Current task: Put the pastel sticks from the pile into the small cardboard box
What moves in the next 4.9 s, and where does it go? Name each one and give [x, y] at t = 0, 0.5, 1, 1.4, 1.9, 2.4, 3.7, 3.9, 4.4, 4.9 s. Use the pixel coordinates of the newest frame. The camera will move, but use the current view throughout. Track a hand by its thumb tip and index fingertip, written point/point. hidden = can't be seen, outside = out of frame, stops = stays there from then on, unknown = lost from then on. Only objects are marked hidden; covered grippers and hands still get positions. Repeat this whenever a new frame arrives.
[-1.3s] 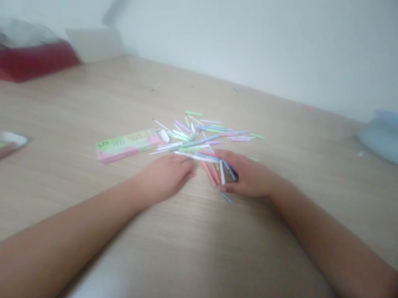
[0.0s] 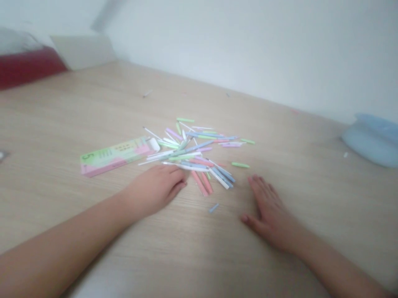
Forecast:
mint green pen front section: [183, 145] [183, 145] [183, 145] [183, 145] hidden hidden hidden hidden hidden [208, 165]
white pen barrel: [223, 182] [220, 180] [198, 172] [195, 179] stops
white pen front section: [213, 172] [212, 170] [185, 170] [182, 174] stops
coral pink pen barrel: [200, 184] [200, 184] [201, 189] [202, 195] stops
coral pink pen barrel: [206, 182] [206, 182] [210, 175] [209, 172] [207, 175] [214, 174] [208, 166] hidden hidden hidden
lime green pen barrel: [248, 142] [248, 142] [248, 142] [248, 142] [248, 142] [248, 142] [257, 144] [261, 132] stops
left hand: [184, 184]/[181, 186] [184, 181]/[190, 170] [183, 180]/[190, 167] [184, 180]/[187, 177] [184, 180]/[186, 177] [184, 180]/[187, 176] [185, 182]/[184, 180] stops
right hand: [242, 215]/[249, 179] [207, 190]/[204, 162] [220, 178]/[206, 166] [210, 160]/[200, 148] [202, 163]/[201, 164] [221, 205]/[213, 179] [209, 151]/[204, 146] [189, 145]/[185, 143] [179, 154]/[177, 156] [206, 165]/[205, 164]

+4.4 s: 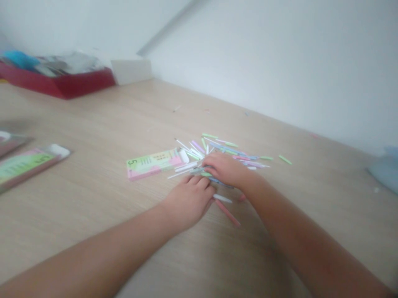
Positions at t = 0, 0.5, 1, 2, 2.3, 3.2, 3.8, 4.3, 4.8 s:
mint green pen front section: hidden [238, 184] [232, 207] [212, 213] [210, 201] [207, 190] [211, 182] [204, 191] [207, 199]
white pen barrel: [224, 199] [224, 199] [224, 199] [224, 199] [224, 199] [224, 199] [224, 199] [225, 190] [224, 194]
thin white pen refill: hidden hidden hidden hidden [209, 233] [212, 221] [214, 214] [219, 210] [219, 210]
coral pink pen barrel: [227, 213] [227, 213] [227, 214] [227, 215] hidden hidden [256, 199] hidden hidden
left hand: [213, 198]/[212, 195] [214, 198]/[211, 194] [220, 209]/[225, 198] [219, 221]/[213, 208] [221, 206]/[209, 205] [219, 191]/[204, 198] [216, 185]/[206, 192] [199, 187]/[208, 180] [197, 193]/[209, 192]
right hand: [206, 169]/[204, 170] [235, 184]/[232, 182] [230, 212]/[228, 210] [225, 218]/[218, 209] [215, 235]/[207, 213] unknown

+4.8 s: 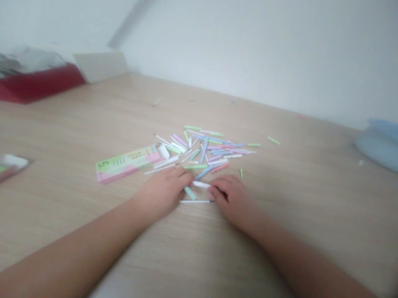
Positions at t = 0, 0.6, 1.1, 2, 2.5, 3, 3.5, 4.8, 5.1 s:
mint green pen front section: [190, 193] [192, 197] [193, 198] [186, 188] [187, 191] [186, 189] [184, 185] [186, 192] [186, 192]
white pen barrel: [205, 185] [217, 190] [218, 193] [235, 193] [227, 189] [227, 189] [227, 189] [231, 179] [235, 178]
thin white pen refill: [197, 201] [197, 201] [197, 201] [197, 201] hidden hidden hidden [211, 185] [209, 182]
thin white pen refill: hidden hidden hidden [215, 194] [207, 186] [207, 186] [207, 186] [214, 177] [217, 175]
coral pink pen barrel: hidden [212, 202] [218, 210] [218, 210] [218, 210] [218, 210] [219, 191] hidden hidden
left hand: [178, 188]/[192, 185] [183, 192]/[193, 191] [187, 192]/[195, 193] [182, 185]/[188, 184] [184, 187]/[189, 185] [183, 186]/[190, 183] [182, 183]/[190, 180] [185, 188]/[195, 185] [185, 187]/[195, 184]
right hand: [210, 188]/[207, 188] [211, 192]/[212, 191] [210, 193]/[213, 199] [234, 193]/[230, 193] [224, 209]/[221, 173] outside [206, 227]/[191, 213] [225, 183]/[223, 178] [231, 179]/[229, 176]

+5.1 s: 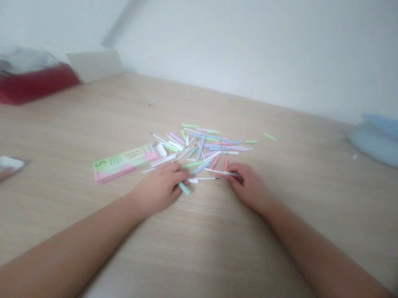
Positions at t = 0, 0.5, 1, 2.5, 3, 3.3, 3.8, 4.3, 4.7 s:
mint green pen front section: [184, 189] [188, 200] [183, 189] [186, 192] [182, 182] [186, 183] [198, 191] [185, 192] [184, 191]
white pen barrel: [232, 174] [219, 192] [228, 185] hidden hidden hidden hidden [242, 207] [243, 207]
thin white pen refill: [214, 171] [204, 189] [210, 182] [206, 186] [212, 189] [211, 188] [211, 193] [196, 195] hidden
left hand: [182, 184]/[193, 181] [193, 192]/[202, 188] [180, 185]/[188, 185] [182, 188]/[191, 185] [177, 181]/[186, 174] [179, 181]/[187, 176] [196, 195]/[197, 195] [195, 201]/[183, 203] [195, 192]/[182, 202]
right hand: [228, 175]/[226, 172] [217, 197]/[214, 193] [222, 189]/[218, 183] [216, 192]/[213, 192] [223, 193]/[220, 195] [222, 193]/[220, 194] [214, 200]/[210, 194] [247, 199]/[236, 183] [267, 223]/[259, 195]

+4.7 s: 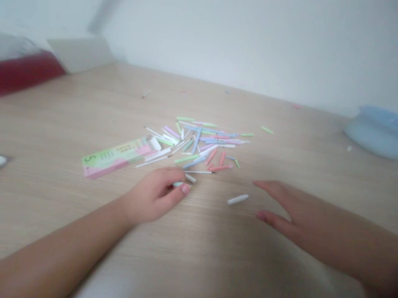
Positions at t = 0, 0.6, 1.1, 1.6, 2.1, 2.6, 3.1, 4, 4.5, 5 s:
mint green pen front section: [178, 185] [179, 183] [180, 183] [177, 178] [187, 175] [190, 177] [190, 178] [190, 179] [192, 188] [192, 189]
mint green pen barrel: hidden hidden hidden hidden hidden hidden [207, 135] [213, 166] [218, 192] [218, 196]
white pen barrel: [238, 199] [238, 199] [235, 200] [229, 185] [225, 172] stops
thin white pen refill: hidden hidden hidden hidden [196, 173] [200, 176] [200, 178] [200, 179] [200, 190] [201, 192]
left hand: [189, 186]/[175, 196] [187, 184]/[177, 195] [190, 185]/[177, 194] [188, 179]/[181, 189] [182, 182]/[188, 182] [183, 184]/[196, 180] [181, 185]/[195, 182] [183, 184]/[195, 181] [186, 190]/[199, 189] [187, 191]/[197, 191]
right hand: [262, 214]/[254, 187] [297, 281]/[311, 241] [225, 208]/[230, 171] [209, 136]/[211, 122] [207, 129]/[209, 125] [208, 130]/[210, 128] [200, 137]/[194, 136] [209, 158]/[202, 154] [214, 195]/[210, 190] [213, 199]/[209, 194]

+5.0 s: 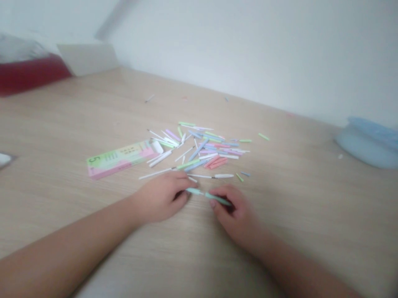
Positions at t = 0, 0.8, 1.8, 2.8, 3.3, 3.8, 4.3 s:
mint green pen front section: [193, 191] [197, 197] [197, 198] [194, 196] [194, 196] [198, 197] [202, 197]
left hand: [188, 193]/[198, 193] [193, 200]/[196, 197] [195, 201]/[196, 201] [195, 199]/[197, 198] [195, 200]/[195, 200] [196, 200]/[192, 202] [198, 200]/[196, 202]
right hand: [214, 201]/[210, 196] [210, 204]/[207, 201] [216, 207]/[216, 198] [218, 201]/[214, 199] [218, 207]/[217, 202] [215, 200]/[209, 196] [213, 201]/[208, 201]

